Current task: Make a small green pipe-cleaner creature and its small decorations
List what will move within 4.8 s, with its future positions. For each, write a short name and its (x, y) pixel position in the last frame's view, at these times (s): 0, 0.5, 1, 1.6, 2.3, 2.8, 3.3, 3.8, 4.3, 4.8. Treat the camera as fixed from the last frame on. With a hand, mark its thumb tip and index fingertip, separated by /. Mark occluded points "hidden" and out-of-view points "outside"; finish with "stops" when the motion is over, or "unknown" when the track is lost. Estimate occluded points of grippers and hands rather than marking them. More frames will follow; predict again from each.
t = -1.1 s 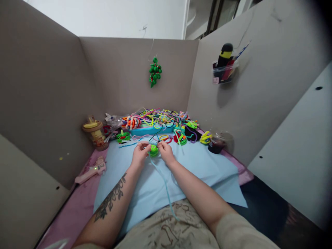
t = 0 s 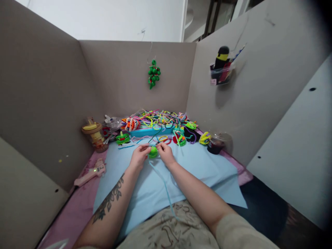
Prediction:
light blue pipe cleaner: (164, 181) (164, 180) (154, 179) (150, 180) (152, 176) (148, 176) (146, 176) (148, 172) (156, 174) (152, 174)
thin translucent white rod: (154, 145) (154, 146) (152, 147) (153, 145) (153, 145) (150, 146) (139, 142) (145, 141) (151, 144) (150, 146)

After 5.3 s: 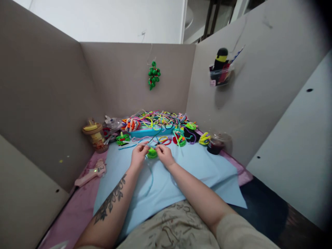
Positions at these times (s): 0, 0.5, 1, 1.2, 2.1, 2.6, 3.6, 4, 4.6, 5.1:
light blue pipe cleaner: (151, 173) (147, 173) (148, 173) (152, 173) (150, 170) (149, 164) (152, 145) stops
right hand: (157, 148)/(154, 150) (159, 146)/(157, 148) (158, 148)/(155, 147) (157, 149)/(154, 144) (159, 146)/(157, 148) (158, 148)/(156, 147) (162, 143)/(160, 147) (161, 144)/(160, 145) (157, 146)/(156, 144) (160, 144)/(158, 148)

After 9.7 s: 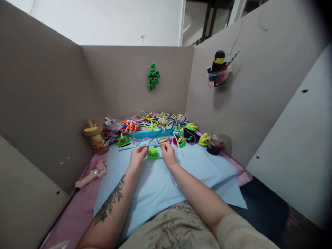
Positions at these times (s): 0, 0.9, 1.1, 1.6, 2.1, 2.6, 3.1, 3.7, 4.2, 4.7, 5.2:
left hand: (149, 147)/(147, 146) (148, 146)/(147, 146) (148, 145)/(146, 145) (148, 146)/(146, 146) (147, 145)/(146, 147) (145, 145)/(143, 145) (142, 142)/(146, 146) (145, 143)/(145, 147) (145, 148)/(144, 146) (148, 147)/(146, 146) (144, 144)/(144, 146)

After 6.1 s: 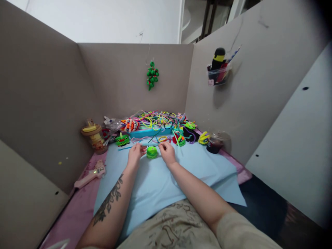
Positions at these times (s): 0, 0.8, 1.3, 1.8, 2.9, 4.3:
thin translucent white rod: (149, 145) (149, 145) (147, 144) (146, 144) (146, 143) (140, 144)
left hand: (140, 141)/(143, 146) (142, 144)/(143, 146) (140, 144)/(138, 142) (142, 141)/(138, 140) (143, 142)/(142, 141) (139, 142)/(138, 146)

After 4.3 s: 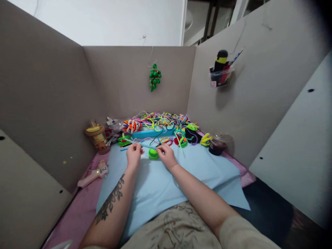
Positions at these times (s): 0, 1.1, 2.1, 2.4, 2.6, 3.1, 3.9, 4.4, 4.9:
light blue pipe cleaner: (148, 147) (147, 146) (132, 152) (134, 152) (131, 150) (131, 152) (122, 149) (118, 147) (152, 144)
thin translucent white rod: (142, 145) (140, 141) (129, 151) (133, 151) (133, 152) (134, 154) (137, 158) (173, 139) hidden
left hand: (142, 143)/(140, 146) (148, 145)/(148, 146) (121, 146)/(132, 147) (122, 146)/(133, 147) (120, 145)/(131, 147) (114, 145)/(126, 144) (111, 147)/(124, 144) (110, 144)/(121, 142) (150, 150)/(150, 144)
right hand: (158, 149)/(157, 150) (154, 152)/(154, 154) (144, 162)/(149, 164) (146, 163)/(151, 164) (146, 163)/(151, 165) (147, 162)/(151, 164) (145, 162)/(149, 165) (186, 149)/(191, 156) (160, 143)/(162, 136)

